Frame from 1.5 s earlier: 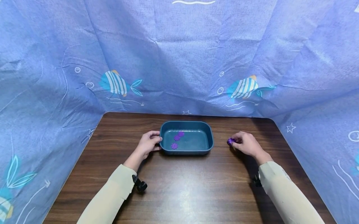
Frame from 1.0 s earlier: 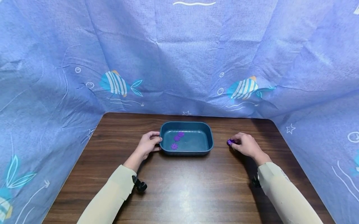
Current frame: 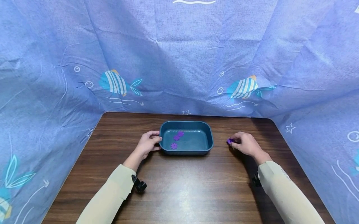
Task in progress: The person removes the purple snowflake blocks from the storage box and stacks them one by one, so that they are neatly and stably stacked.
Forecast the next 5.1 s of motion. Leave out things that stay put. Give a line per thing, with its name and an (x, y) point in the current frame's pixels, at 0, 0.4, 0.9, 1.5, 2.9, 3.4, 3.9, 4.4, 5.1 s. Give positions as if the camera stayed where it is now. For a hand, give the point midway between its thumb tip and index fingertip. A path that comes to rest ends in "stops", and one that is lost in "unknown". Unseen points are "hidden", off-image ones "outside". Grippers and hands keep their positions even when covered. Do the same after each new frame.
right hand: (232, 142) (228, 136) (211, 130) (192, 127) (180, 136) stops

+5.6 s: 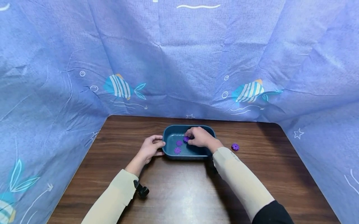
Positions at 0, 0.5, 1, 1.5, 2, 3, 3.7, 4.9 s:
purple snowflake block: (186, 139) (191, 136) (199, 137) (208, 137) (217, 138) (232, 142) (236, 145) (235, 147)
right hand: (186, 140) (191, 137) (198, 139) (208, 138) (217, 139) (233, 143) (239, 147) (237, 147)

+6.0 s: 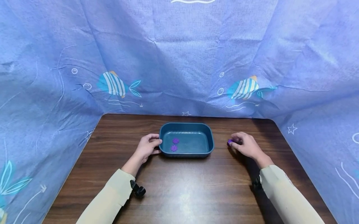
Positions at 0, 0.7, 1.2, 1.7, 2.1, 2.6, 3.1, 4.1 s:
right hand: (232, 141) (216, 132) (201, 132) (189, 135) (181, 137) (176, 139) (174, 141) (175, 143)

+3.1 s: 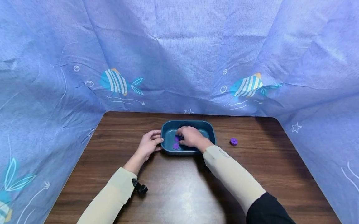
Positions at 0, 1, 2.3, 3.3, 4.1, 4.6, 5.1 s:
purple snowflake block: (177, 138) (178, 140) (185, 136) (203, 129) (219, 131) (227, 133) (234, 137)
right hand: (177, 139) (177, 141) (185, 137) (203, 131) (220, 133) (230, 134) (237, 138)

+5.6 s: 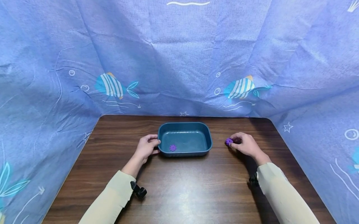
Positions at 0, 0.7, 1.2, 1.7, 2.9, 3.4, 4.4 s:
right hand: (232, 142) (232, 142) (231, 142) (231, 142) (214, 133) (196, 134) (174, 144)

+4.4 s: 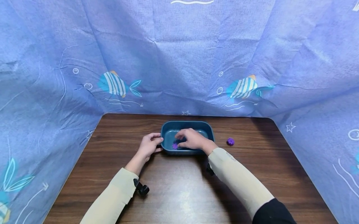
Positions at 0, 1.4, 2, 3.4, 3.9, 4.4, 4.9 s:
purple snowflake block: (175, 146) (176, 146) (175, 146) (180, 145) (184, 141) (189, 137) (198, 134)
right hand: (176, 143) (175, 148) (175, 148) (179, 145) (183, 142) (189, 138) (198, 136)

